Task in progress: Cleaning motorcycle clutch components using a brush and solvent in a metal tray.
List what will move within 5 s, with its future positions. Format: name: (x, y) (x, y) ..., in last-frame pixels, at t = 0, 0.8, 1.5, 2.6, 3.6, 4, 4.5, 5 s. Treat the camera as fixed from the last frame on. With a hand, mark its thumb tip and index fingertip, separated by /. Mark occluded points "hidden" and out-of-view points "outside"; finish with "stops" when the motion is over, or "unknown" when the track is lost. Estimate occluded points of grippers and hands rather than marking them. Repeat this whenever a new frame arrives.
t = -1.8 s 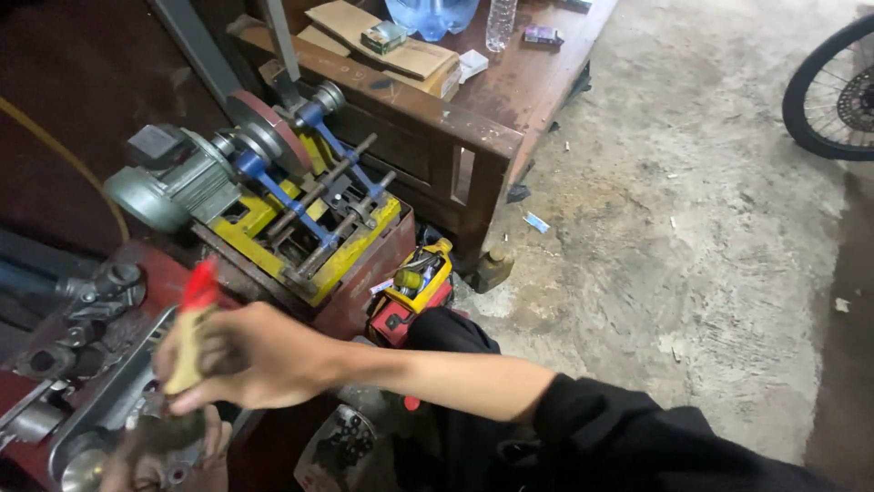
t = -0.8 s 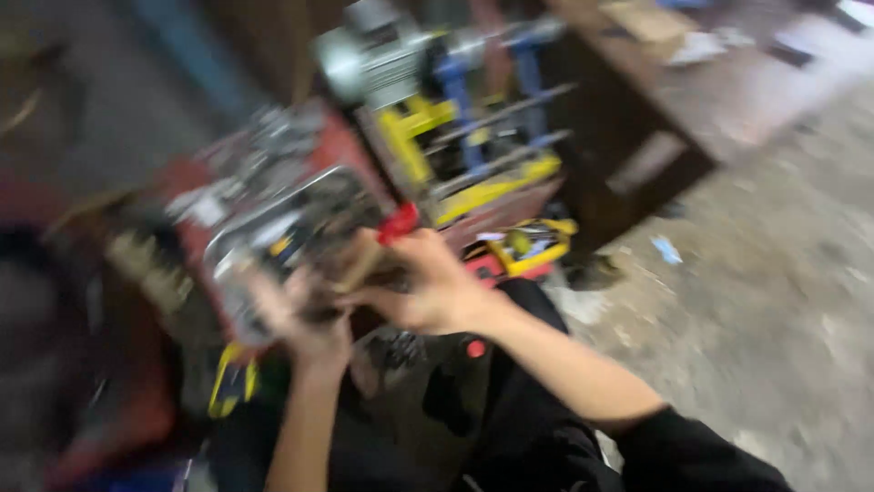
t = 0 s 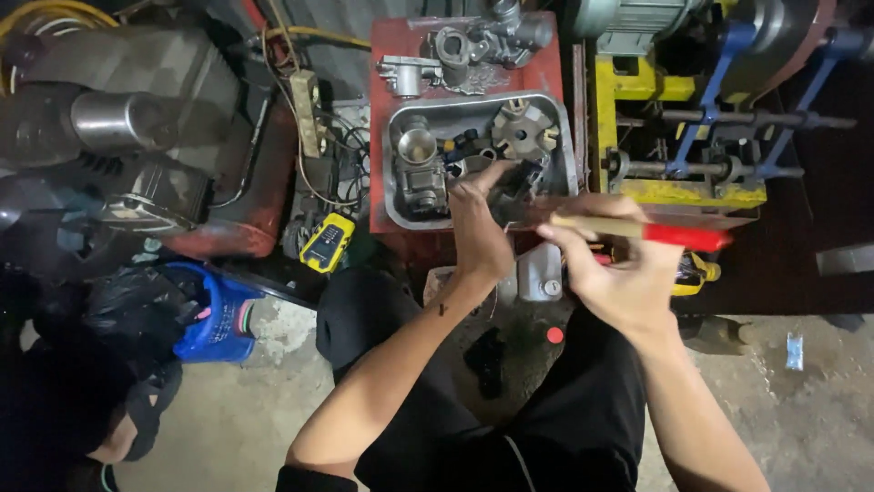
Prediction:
wooden paintbrush with red-tipped handle: (608, 227) (670, 226) (682, 205) (630, 207) (754, 178) (658, 206) (692, 202) (626, 243)
curved metal clutch shoe: (508, 195) (528, 215) (521, 207) (518, 202) (520, 191) (522, 195) (523, 186) (516, 190)
left hand: (475, 180)/(518, 160) (452, 176)/(533, 167) (443, 161)/(515, 201) (441, 151)/(532, 190) (543, 173)/(548, 160) (527, 160)/(558, 148) (521, 147)/(576, 144) (515, 167)/(545, 165)
right hand: (541, 229)/(561, 213) (602, 197)/(633, 191) (609, 190)/(621, 186) (589, 190)/(590, 194) (667, 158)/(722, 153) (617, 188)/(619, 176) (618, 186)/(624, 187) (583, 214)/(576, 220)

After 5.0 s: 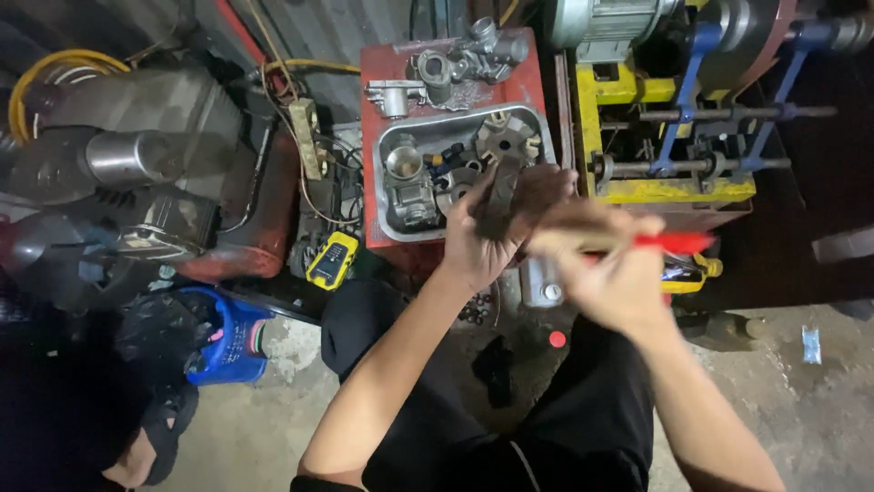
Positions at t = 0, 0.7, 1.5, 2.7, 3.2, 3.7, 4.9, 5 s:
wooden paintbrush with red-tipped handle: (594, 241) (625, 186) (658, 134) (625, 173) (644, 166) (632, 145) (625, 174) (631, 195)
left hand: (494, 176)/(523, 172) (494, 171)/(531, 159) (493, 181)/(514, 233) (490, 164)/(544, 169) (497, 170)/(552, 165) (491, 169)/(537, 170) (488, 173)/(536, 162) (487, 171)/(541, 162)
right hand: (553, 216)/(545, 222) (561, 161)/(554, 171) (584, 153)/(598, 138) (584, 173)/(583, 159) (588, 166)/(583, 150) (575, 157)/(567, 147) (580, 180)/(576, 167) (561, 206)/(562, 197)

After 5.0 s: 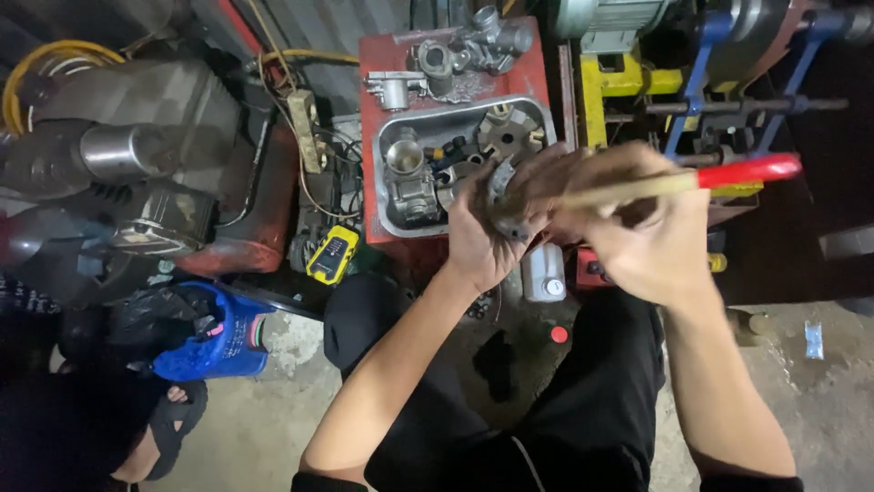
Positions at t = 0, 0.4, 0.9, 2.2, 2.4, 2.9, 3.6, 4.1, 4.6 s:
wooden paintbrush with red-tipped handle: (639, 189) (648, 189) (606, 169) (612, 151) (647, 158) (605, 234) (612, 186) (631, 169) (601, 187)
left hand: (489, 164)/(545, 154) (500, 169)/(558, 168) (450, 191)/(522, 226) (448, 168)/(515, 206) (490, 165)/(531, 177) (493, 167)/(531, 177) (432, 175)/(515, 174) (438, 171)/(526, 181) (436, 171)/(525, 169)
right hand: (566, 200)/(567, 191) (583, 199)/(576, 193) (567, 200)/(556, 188) (572, 162)/(568, 151) (583, 174)/(595, 160) (549, 251)/(546, 247) (575, 180)/(558, 179) (591, 166)/(577, 162) (560, 204)/(552, 191)

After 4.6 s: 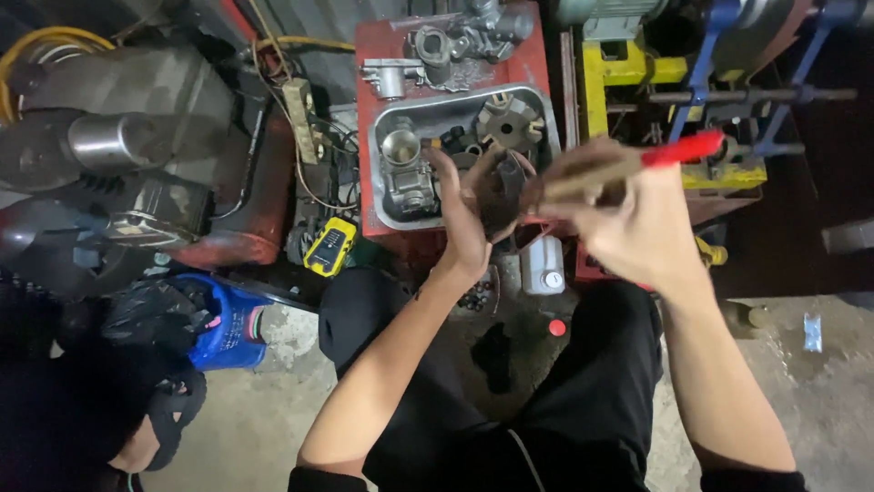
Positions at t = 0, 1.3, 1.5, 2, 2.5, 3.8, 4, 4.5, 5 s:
wooden paintbrush with red-tipped handle: (601, 175) (611, 156) (627, 169) (625, 149) (596, 191) (639, 149) (656, 146) (651, 138) (635, 136)
left hand: (431, 159)/(523, 157) (431, 154)/(518, 157) (427, 157)/(504, 169) (435, 165)/(496, 139) (429, 173)/(487, 138) (516, 159)/(515, 151) (512, 158)/(518, 168) (490, 148)/(516, 128) (490, 151)/(506, 143)
right hand: (558, 193)/(550, 180) (576, 172)/(562, 162) (582, 170)/(562, 173) (572, 156)/(570, 147) (554, 194)/(550, 196) (594, 161)/(583, 152) (582, 171)/(602, 149) (598, 156)/(619, 127) (568, 154)/(581, 142)

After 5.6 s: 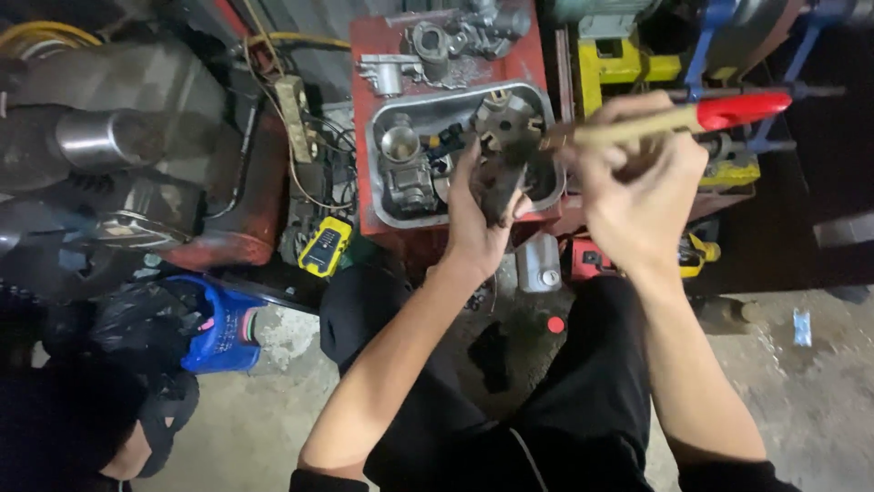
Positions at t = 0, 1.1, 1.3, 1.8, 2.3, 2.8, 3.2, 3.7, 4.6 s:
wooden paintbrush with red-tipped handle: (635, 127) (656, 153) (574, 170) (537, 137) (527, 134) (606, 77) (588, 78) (596, 69) (525, 49)
curved metal clutch shoe: (497, 186) (461, 186) (463, 200) (461, 210) (454, 210) (452, 133) (481, 131) (464, 137) (448, 160)
left hand: (474, 144)/(499, 163) (434, 140)/(469, 177) (426, 152)/(469, 178) (426, 160)/(478, 195) (413, 164)/(475, 198) (490, 129)/(480, 137) (479, 162)/(481, 140) (481, 141)/(462, 132) (403, 99)/(458, 112)
right hand: (577, 150)/(577, 133) (570, 171)/(603, 154) (514, 194)/(538, 171) (499, 168)/(514, 142) (489, 171)/(505, 134) (550, 101)/(579, 73) (556, 114)/(583, 100) (550, 121)/(594, 69) (473, 99)/(493, 72)

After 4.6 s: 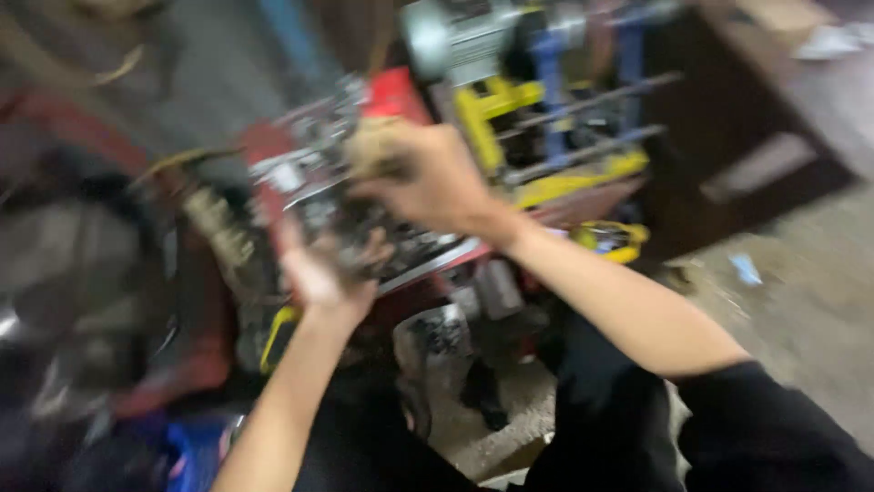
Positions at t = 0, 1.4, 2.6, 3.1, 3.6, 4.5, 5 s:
wooden paintbrush with red-tipped handle: (371, 144) (421, 154) (405, 163) (401, 146) (402, 186) (410, 157) (424, 142)
curved metal clutch shoe: (348, 249) (362, 246) (374, 238) (374, 233) (365, 240) (366, 232) (358, 219)
left hand: (285, 210)/(343, 203) (289, 210)/(374, 201) (287, 207)/(383, 200) (292, 205)/(375, 202) (288, 209)/(379, 195) (301, 219)/(340, 182) (298, 218)/(334, 177)
right hand: (341, 198)/(350, 171) (406, 189)/(390, 180) (374, 200)/(378, 190) (374, 183)/(372, 173) (372, 207)/(373, 195) (391, 192)/(387, 172) (392, 180)/(391, 164)

